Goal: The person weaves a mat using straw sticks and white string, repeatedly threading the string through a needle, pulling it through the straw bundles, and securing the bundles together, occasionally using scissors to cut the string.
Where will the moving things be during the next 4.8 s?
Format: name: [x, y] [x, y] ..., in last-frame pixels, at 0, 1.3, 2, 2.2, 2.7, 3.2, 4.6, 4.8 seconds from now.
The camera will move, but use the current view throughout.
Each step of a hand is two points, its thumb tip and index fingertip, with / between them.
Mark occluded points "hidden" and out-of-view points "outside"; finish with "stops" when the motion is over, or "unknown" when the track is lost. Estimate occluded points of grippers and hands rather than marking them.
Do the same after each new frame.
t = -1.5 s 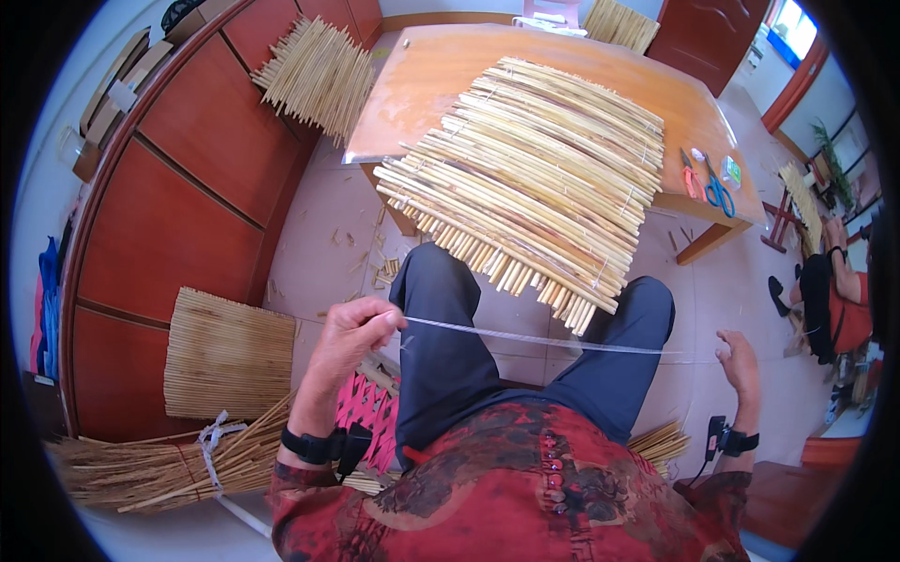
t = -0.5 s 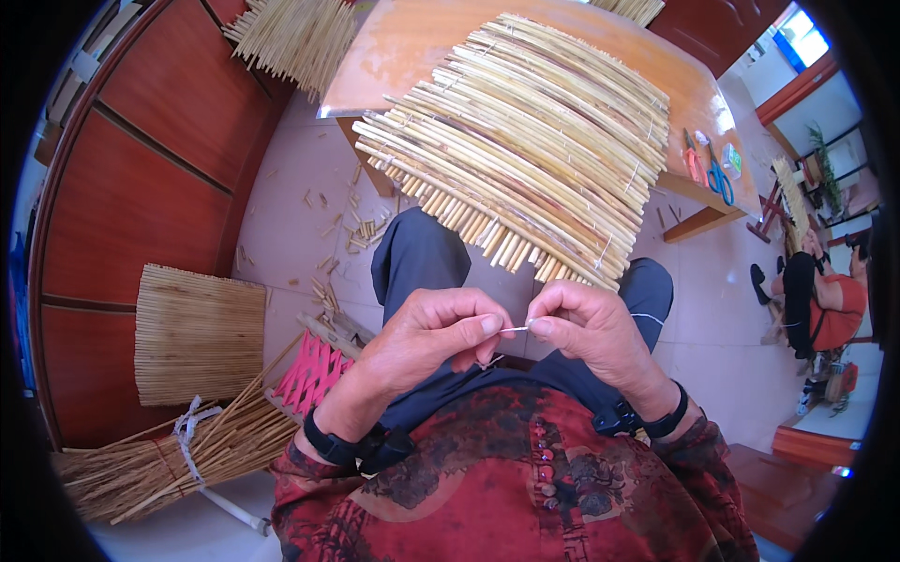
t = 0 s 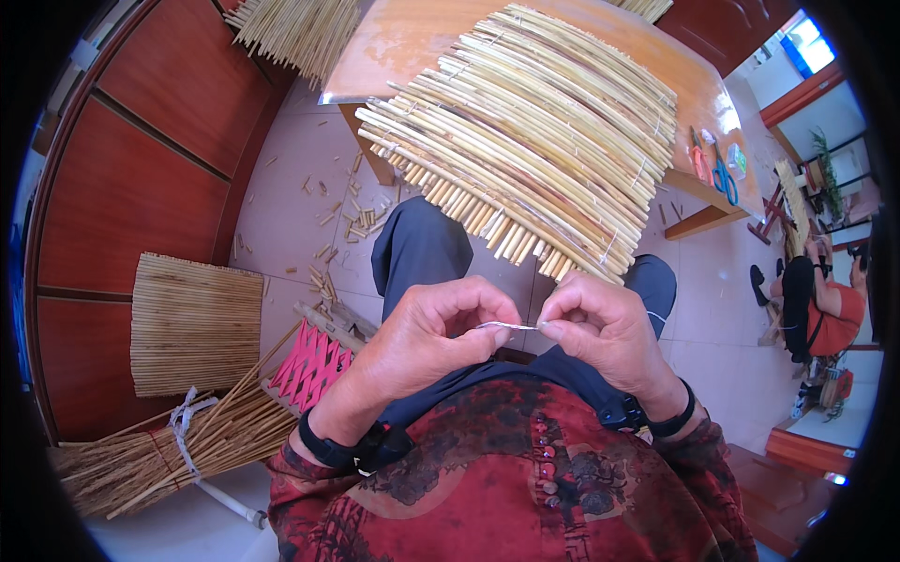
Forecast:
white string: [517, 326] [522, 336] [531, 330] [528, 332] [507, 334] [515, 336] [506, 341] [512, 335]
metal sewing needle: hidden hidden [543, 327] [540, 329] [542, 330] [540, 327] [509, 339] [515, 332]
left hand: [508, 337]/[513, 326] [500, 343]/[516, 340] [502, 335]/[509, 334] [504, 334]/[509, 331] [493, 319]/[501, 334] [501, 338]/[506, 334] [485, 343]/[491, 342] [490, 339]/[499, 336]
right hand: [547, 330]/[547, 324] [535, 338]/[538, 329] [526, 341]/[526, 329] [526, 341]/[527, 331] [532, 345]/[525, 332] [534, 339]/[523, 319] [531, 342]/[531, 338] [537, 335]/[535, 330]

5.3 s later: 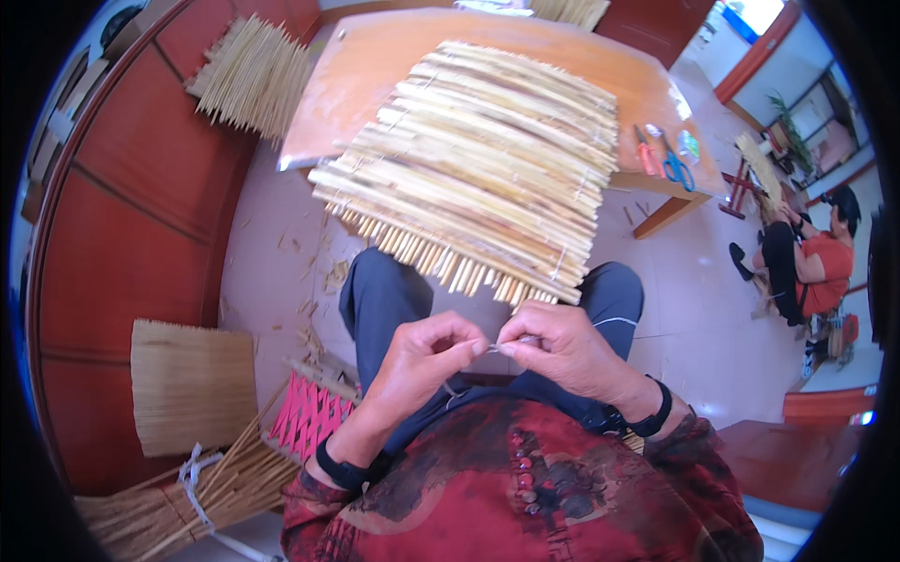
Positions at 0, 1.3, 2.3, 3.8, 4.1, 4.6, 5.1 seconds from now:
white string: [494, 347] [614, 321] [614, 308] [613, 332] [615, 333] [628, 317] [611, 323]
blue-handled scissors: [674, 164] [674, 164] [674, 199] [636, 380] [636, 378] [640, 376] [658, 385]
left hand: [476, 351]/[476, 353] [588, 309]/[591, 316] [602, 276]/[604, 279] [602, 308]/[604, 305] [606, 312]/[605, 311] [599, 307]/[598, 308] [584, 285]/[593, 299]
right hand: [503, 357]/[504, 350] [655, 255]/[652, 248] [673, 214]/[674, 202] [625, 418]/[601, 388] [628, 409]/[603, 383] [643, 415]/[599, 381] [647, 412]/[619, 370]

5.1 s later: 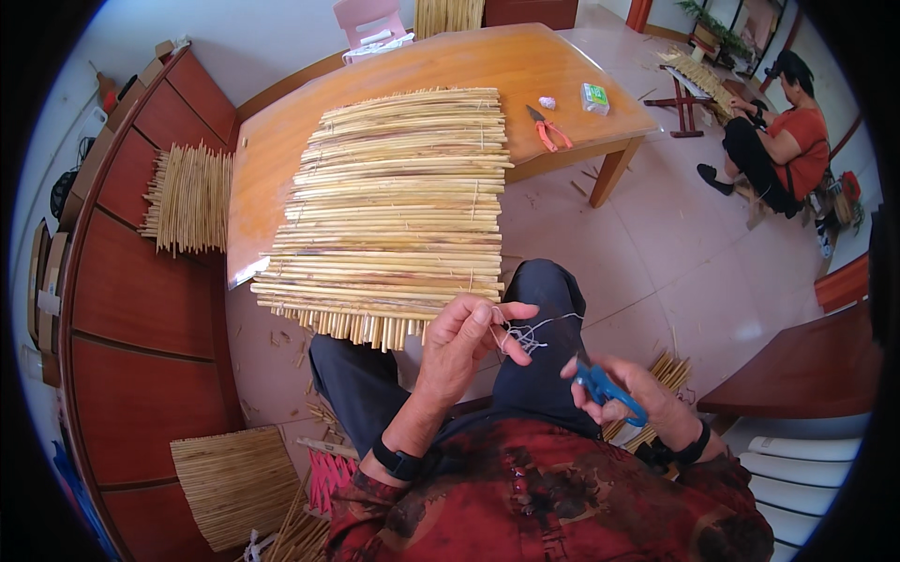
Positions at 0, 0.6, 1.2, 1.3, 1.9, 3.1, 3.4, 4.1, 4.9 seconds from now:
white string: [526, 334] [528, 346] [523, 341] [521, 341] [521, 338] [547, 318] [550, 318] [531, 332] [520, 338]
blue-handled scissors: [599, 385] [564, 320] [567, 286] [566, 287] [568, 280] [576, 382] [574, 379] [566, 365] [558, 363]
left hand: [480, 308]/[499, 316] [507, 325]/[523, 332] [500, 328]/[504, 331] [502, 328]/[504, 329] [507, 332]/[508, 328] [496, 304]/[507, 302] [499, 309]/[507, 304] [514, 321]/[507, 290] [509, 325]/[511, 314]
right hand: [596, 415]/[568, 371] [544, 339]/[546, 288] [544, 321]/[549, 279] [544, 319]/[552, 276] [547, 310]/[552, 271] [575, 414]/[556, 388] [575, 410]/[557, 389] [567, 395]/[553, 382] [565, 396]/[544, 368]

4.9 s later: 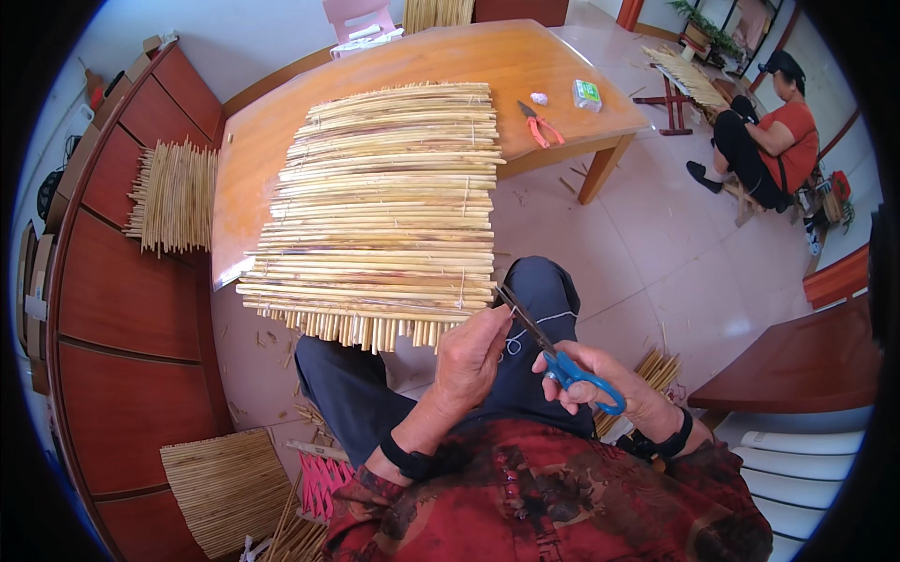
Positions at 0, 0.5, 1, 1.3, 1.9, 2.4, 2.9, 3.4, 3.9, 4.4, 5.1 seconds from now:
white string: [517, 337] [533, 320] [513, 328] [494, 330] [385, 364] [366, 390] [379, 349] [361, 351] [392, 362] [416, 361] [430, 377]
blue-handled scissors: [558, 362] [600, 266] [586, 137] [570, 133] [562, 133] stops
left hand: [506, 324]/[508, 313] [504, 334]/[510, 324] [419, 330]/[428, 328] [386, 318]/[400, 320] [355, 348]/[369, 346] [275, 380]/[285, 371] [279, 399]/[275, 392] [349, 364]/[366, 339] [333, 362]/[345, 349] [358, 363]/[375, 357] [401, 371]/[421, 361]
right hand: [565, 396]/[541, 368] [584, 297]/[579, 260] [592, 150]/[598, 136] [582, 134]/[587, 123] [404, 371]/[391, 370] [400, 349]/[398, 362] [378, 337]/[379, 347] [373, 355]/[372, 362] [429, 345]/[427, 356] [445, 336]/[436, 342] [429, 362]/[420, 357]

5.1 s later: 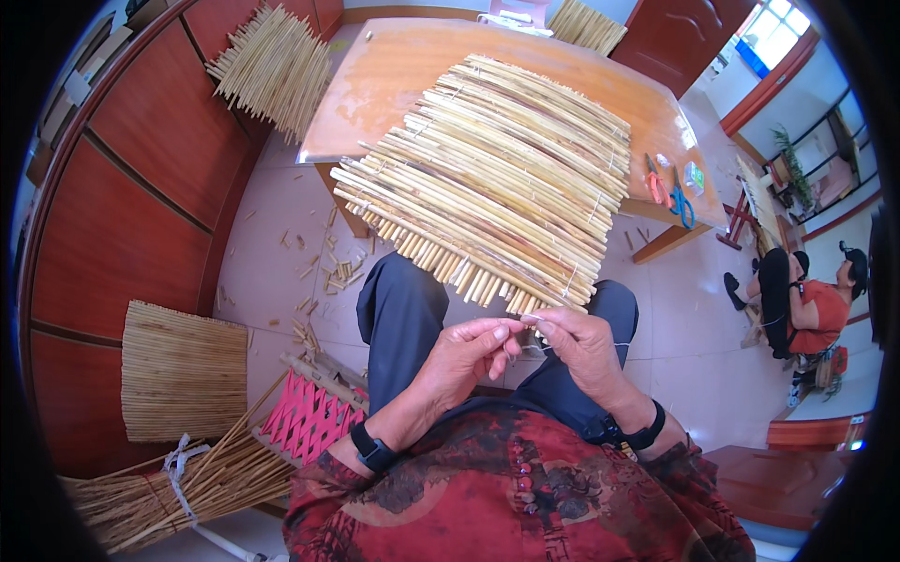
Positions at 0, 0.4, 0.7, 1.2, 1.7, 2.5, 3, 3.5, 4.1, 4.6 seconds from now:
white string: [532, 344] [524, 337] [523, 337] [520, 338] [519, 337] [486, 326] [460, 335] [552, 373] [525, 369] [530, 357]
left hand: [506, 328]/[523, 327] [499, 321]/[516, 315] [496, 315]/[514, 312] [490, 308]/[507, 304] [491, 309]/[506, 308] [387, 264]/[399, 262] [280, 241]/[292, 240] [496, 328]/[505, 340] [511, 343]/[521, 356] [522, 333]/[528, 348]
right hand: [543, 329]/[530, 322] [536, 350]/[522, 341] [538, 353]/[523, 349] [537, 354]/[523, 352] [537, 351]/[523, 353] [551, 365]/[539, 362] [569, 378]/[562, 377] [576, 337]/[568, 317] [526, 343]/[524, 341] [540, 334]/[531, 330]

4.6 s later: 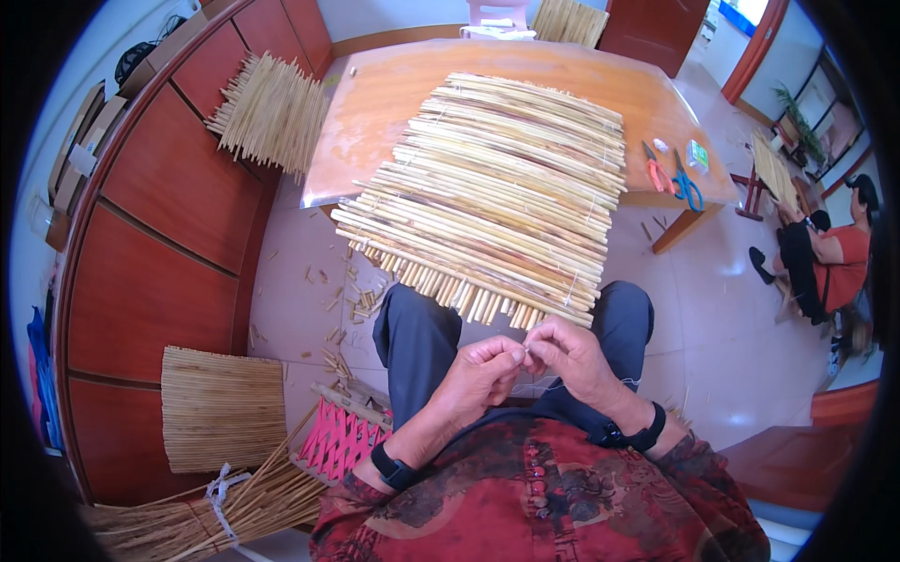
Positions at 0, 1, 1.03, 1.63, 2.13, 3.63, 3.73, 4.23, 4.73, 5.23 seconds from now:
metal sewing needle: hidden [521, 339] [522, 337] [511, 326] hidden [505, 334] [505, 334] [503, 331] [502, 341] hidden
left hand: [518, 346]/[526, 359] [510, 343]/[524, 351] [507, 342]/[520, 350] [501, 334]/[506, 333] [496, 334]/[504, 338] [505, 342]/[507, 343] [505, 341]/[507, 341] [502, 340]/[504, 342] [499, 338]/[506, 346] [494, 342]/[505, 345]
right hand: [537, 344]/[529, 342] [531, 336]/[534, 330] [535, 330]/[536, 326] [531, 333]/[528, 332] [520, 353]/[513, 343] [517, 339]/[516, 321] [516, 337]/[516, 320] [516, 335]/[509, 320] [517, 339]/[506, 331] [520, 340]/[503, 333]

